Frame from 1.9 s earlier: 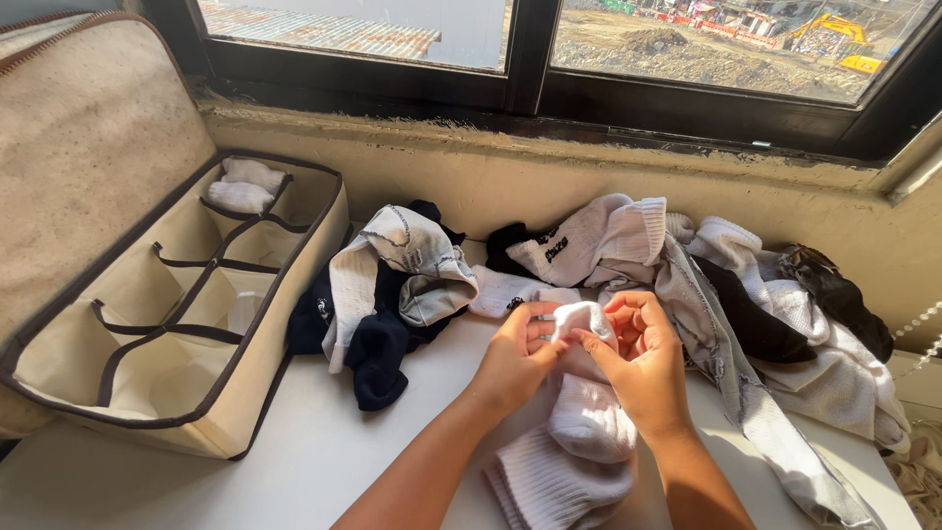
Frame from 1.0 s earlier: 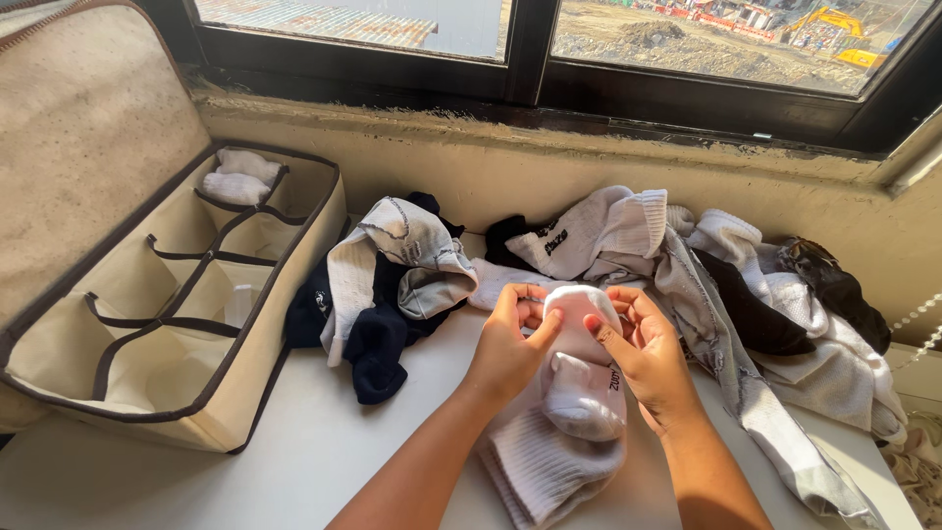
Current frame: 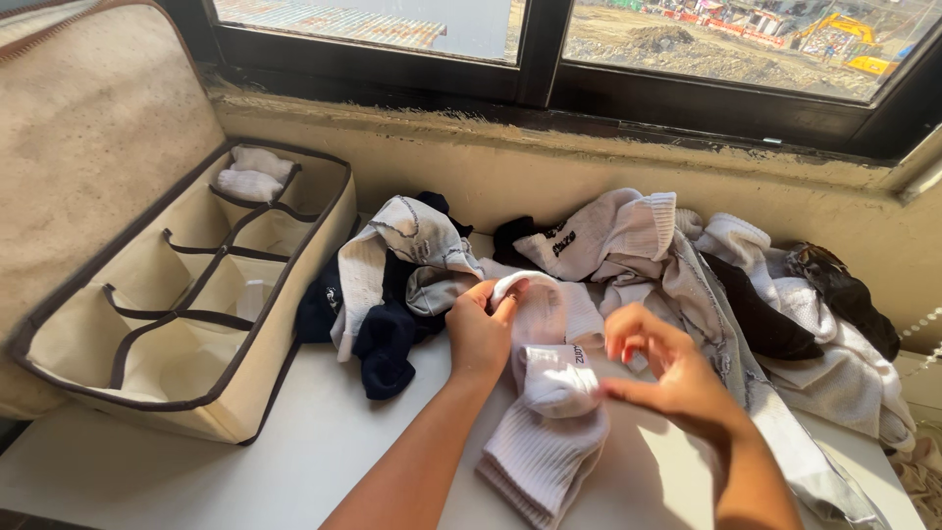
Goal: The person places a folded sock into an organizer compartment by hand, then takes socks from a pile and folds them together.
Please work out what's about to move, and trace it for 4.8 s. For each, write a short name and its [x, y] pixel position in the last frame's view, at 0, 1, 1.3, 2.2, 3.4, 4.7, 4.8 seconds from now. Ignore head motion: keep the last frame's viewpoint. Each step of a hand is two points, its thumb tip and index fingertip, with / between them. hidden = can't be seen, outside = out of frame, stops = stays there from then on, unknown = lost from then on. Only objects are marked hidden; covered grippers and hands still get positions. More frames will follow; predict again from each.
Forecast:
white ribbed ankle sock: [542, 327] [555, 398] [512, 418] [526, 420] [570, 410] [566, 375] [562, 373]
white sock with black lettering: [559, 390] [731, 454] [564, 395] [573, 400] [592, 411] [590, 384] [585, 381]
left hand: [520, 289]/[514, 289] [523, 285]/[537, 285] [530, 290]/[553, 296] [549, 311]/[561, 284] [547, 433]/[515, 394] [510, 344]/[491, 331] [512, 368]/[485, 332]
right hand: [593, 369]/[613, 334] [723, 337]/[668, 322] [566, 296]/[557, 294] [593, 302]/[575, 270] [611, 302]/[610, 284] [646, 303]/[648, 282] [644, 301]/[647, 280]

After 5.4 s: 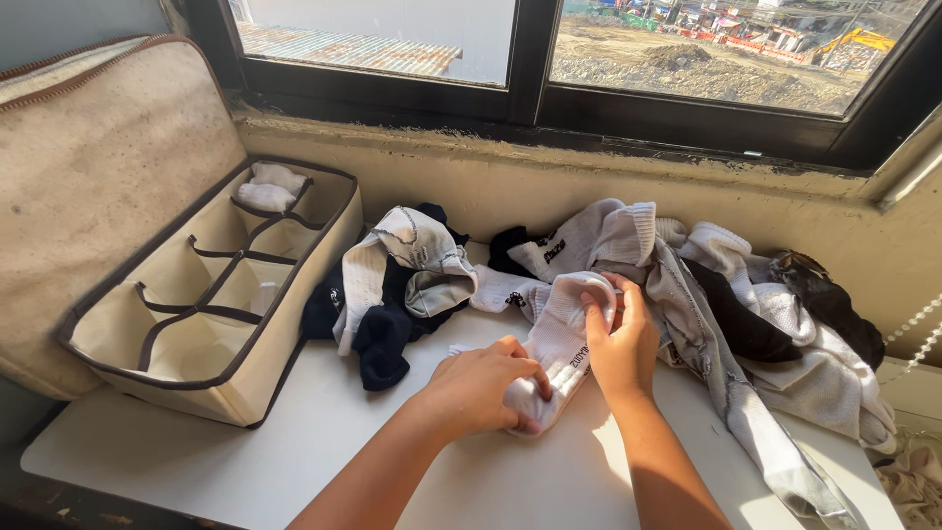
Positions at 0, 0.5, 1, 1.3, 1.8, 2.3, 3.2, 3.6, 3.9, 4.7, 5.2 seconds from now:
white ribbed ankle sock: [553, 356] [545, 377] [534, 378] [553, 374] [523, 389] [530, 382] [523, 371] [523, 379] [515, 372] [498, 346] [513, 343]
white sock with black lettering: [562, 358] [554, 378] [551, 380] [566, 379] [537, 385] [543, 376] [536, 365] [535, 374] [526, 367] [506, 341] [523, 337]
left hand: [531, 437]/[542, 400] [540, 436]/[527, 342] [554, 308]/[560, 293] [541, 316]/[532, 300] [529, 304]/[524, 295] [536, 304]/[544, 288] [541, 290]/[543, 286] [537, 312]/[538, 311] [531, 303]/[530, 296] [505, 276]/[511, 260] [527, 299]/[524, 282]
right hand: [584, 295]/[603, 281] [588, 307]/[584, 291] [567, 307]/[552, 296] [565, 310]/[546, 298] [562, 309]/[544, 285] [572, 317]/[555, 293] [557, 307]/[551, 281] [559, 317]/[550, 289] [556, 316]/[540, 296] [529, 288]/[522, 259] [547, 286]/[534, 258]

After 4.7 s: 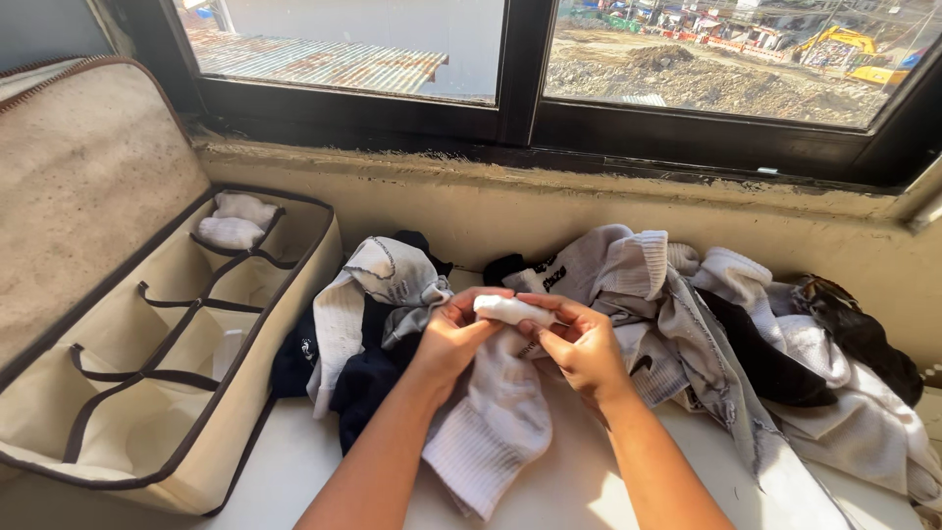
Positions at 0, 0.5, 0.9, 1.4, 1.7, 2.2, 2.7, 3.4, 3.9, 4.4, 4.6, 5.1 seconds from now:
white ribbed ankle sock: [497, 400] [514, 395] [518, 406] [512, 384] [522, 386] [532, 406] [537, 401] [538, 387] [554, 378] [511, 401] [502, 416] [508, 413]
white sock with black lettering: [506, 395] [525, 388] [531, 398] [521, 377] [531, 378] [546, 400] [548, 393] [547, 378] [561, 369] [517, 385] [507, 406] [516, 402]
left hand: [502, 319]/[508, 300] [528, 345]/[522, 321] [530, 330]/[539, 339] [517, 304]/[507, 307] [517, 307]/[509, 308] [551, 352]/[549, 337] [543, 344]/[542, 358] [540, 360]/[540, 333] [540, 356]/[524, 362] [511, 392]/[494, 357] [504, 376]/[479, 343] [512, 363]/[486, 340]
right hand: [529, 332]/[520, 299] [549, 328]/[534, 298] [543, 341]/[525, 308] [541, 361]/[543, 305] [538, 363]/[539, 316] [555, 339]/[547, 322] [569, 356]/[561, 331] [556, 342]/[554, 321] [574, 333]/[572, 311] [505, 382]/[503, 340] [495, 405]/[502, 375] [504, 473]/[498, 458]

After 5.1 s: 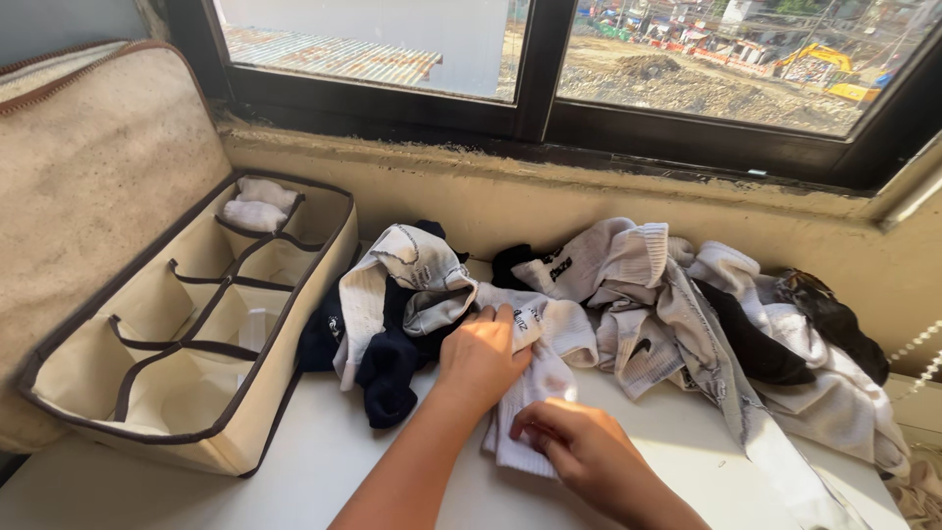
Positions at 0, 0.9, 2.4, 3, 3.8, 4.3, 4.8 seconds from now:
white ribbed ankle sock: [527, 386] [521, 388] [554, 373] [556, 376] [567, 362] stops
white sock with black lettering: [534, 375] [526, 379] [564, 359] [565, 365] [572, 351] stops
left hand: [529, 343]/[506, 321] [539, 357]/[504, 326] [563, 363]/[564, 347] [577, 349]/[568, 345] [580, 356]/[567, 339] [577, 376]/[571, 354] [568, 365]/[570, 349]
right hand: [526, 436]/[520, 424] [536, 393]/[533, 381] [582, 360]/[601, 341] [598, 377]/[596, 351] [605, 332]/[582, 319] [590, 370]/[600, 344] [578, 364]/[599, 349]

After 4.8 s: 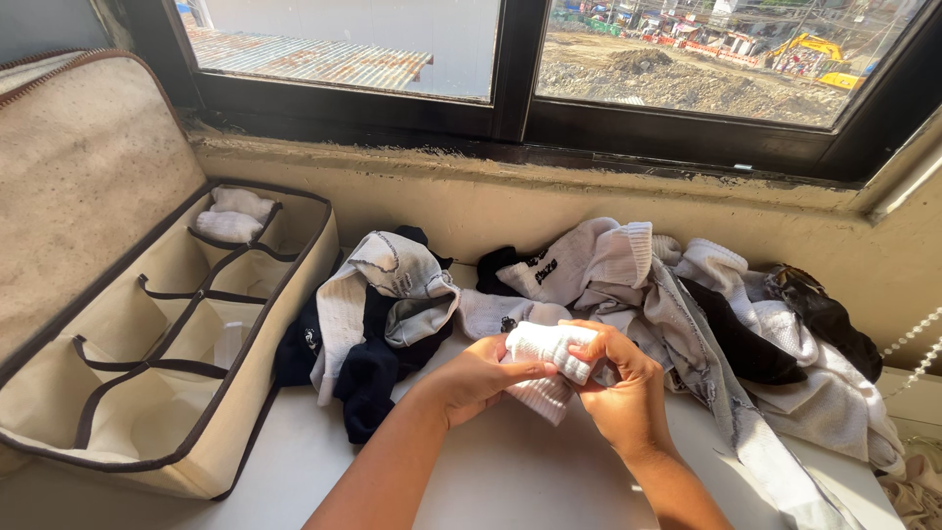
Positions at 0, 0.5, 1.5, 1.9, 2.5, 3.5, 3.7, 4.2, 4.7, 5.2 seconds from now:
white ribbed ankle sock: [548, 362] [554, 359] [567, 342] [592, 351] [570, 348] [567, 330] [569, 328] [567, 336] [563, 328] [576, 319]
white sock with black lettering: [552, 355] [559, 353] [579, 342] [606, 348] [587, 348] [578, 326] [578, 324] [574, 332] [569, 327] [582, 316]
left hand: [549, 371]/[552, 353] [555, 360]/[561, 348] [572, 365]/[563, 321] [571, 382]/[586, 348] [580, 390]/[563, 346] [559, 348]/[565, 344] [560, 354]/[565, 352] [525, 331]/[549, 351] [565, 352]/[549, 339] [568, 351]/[553, 323]
right hand: [558, 370]/[579, 354] [593, 373]/[583, 373] [576, 356]/[609, 352] [635, 327]/[617, 321] [611, 333]/[591, 331] [572, 340]/[606, 337] [581, 335]/[605, 331] [580, 355]/[595, 311] [567, 360]/[590, 363] [583, 335]/[584, 350]

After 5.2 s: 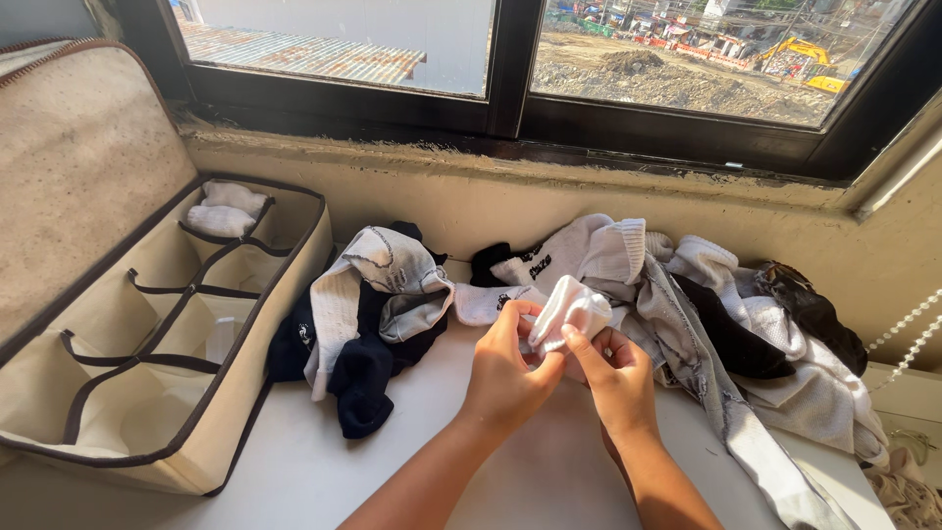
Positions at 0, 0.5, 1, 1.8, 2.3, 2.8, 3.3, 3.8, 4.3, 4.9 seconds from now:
white ribbed ankle sock: [568, 317] [573, 315] [562, 326] [583, 325] [586, 314] [571, 340] [557, 341] [586, 313] [571, 331] [570, 329]
white sock with black lettering: [574, 314] [576, 312] [565, 323] [583, 325] [586, 314] [571, 340] [557, 341] [586, 313] [571, 331] [570, 329]
left hand: [561, 348]/[545, 320] [552, 337]/[554, 314] [546, 347]/[547, 320] [556, 343]/[561, 331] [548, 337]/[566, 312] [535, 353]/[550, 324] [524, 347]/[528, 276] [544, 322]/[567, 305] [536, 323]/[549, 287] [542, 361]/[544, 294]
right hand: [576, 333]/[576, 348] [590, 329]/[591, 327] [574, 344]/[576, 304] [604, 342]/[595, 314] [614, 326]/[596, 311] [602, 335]/[567, 333] [591, 344]/[558, 345] [622, 327]/[589, 318] [602, 340]/[561, 340] [591, 358]/[567, 351]

